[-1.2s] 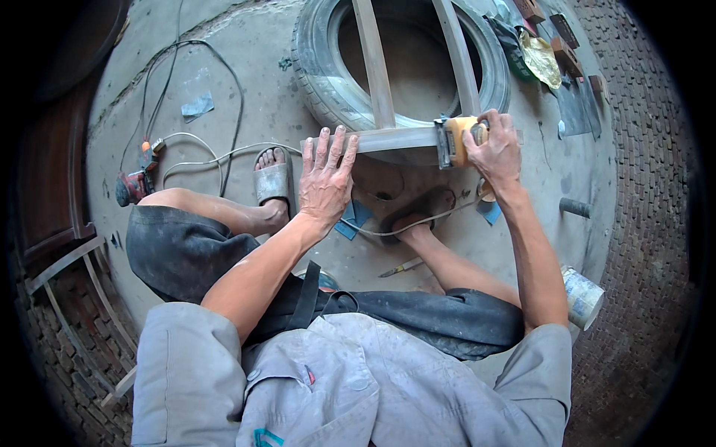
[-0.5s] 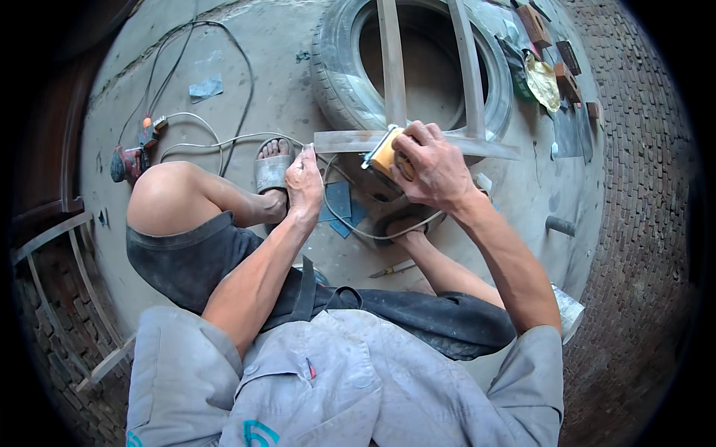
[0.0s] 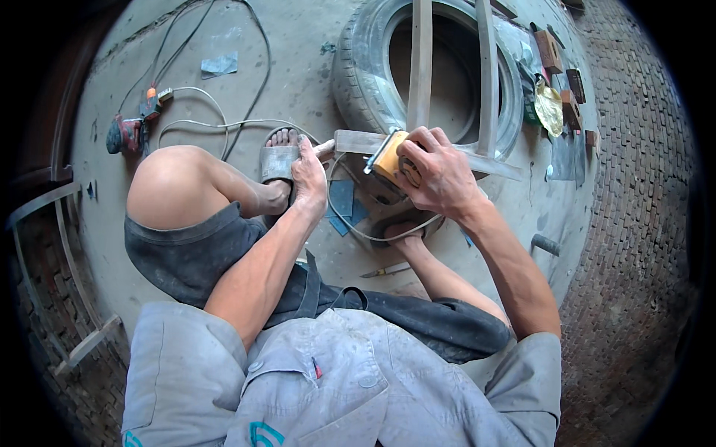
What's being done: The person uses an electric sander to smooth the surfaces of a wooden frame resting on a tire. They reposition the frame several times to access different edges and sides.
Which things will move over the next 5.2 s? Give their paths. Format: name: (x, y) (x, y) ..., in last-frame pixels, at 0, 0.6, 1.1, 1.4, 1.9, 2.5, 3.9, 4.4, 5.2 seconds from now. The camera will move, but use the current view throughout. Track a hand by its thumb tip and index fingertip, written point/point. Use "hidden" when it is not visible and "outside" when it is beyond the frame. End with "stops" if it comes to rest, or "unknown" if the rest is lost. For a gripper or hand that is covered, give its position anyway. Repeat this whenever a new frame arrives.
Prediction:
yellow electric sander: (392, 160) (382, 161) (362, 157) (354, 150) (481, 168) (461, 161) (387, 241) (387, 243) (406, 242)
wooden frame with two slats: (451, 92) (451, 92) (451, 92) (451, 92) (459, 86) (461, 66) (585, 62) (550, 176) (556, 65)
left hand: (303, 136)/(326, 145) (296, 136)/(325, 140) (292, 134)/(325, 140) (288, 134)/(321, 140) (374, 152)/(374, 126) (363, 155)/(367, 129) unknown
right hand: (404, 174)/(408, 156) (398, 180)/(399, 160) (380, 178)/(373, 155) (369, 170)/(361, 144) (489, 167)/(500, 158) (465, 165)/(484, 159) (379, 242)/(388, 220) (383, 243)/(394, 221) (403, 248)/(419, 230)

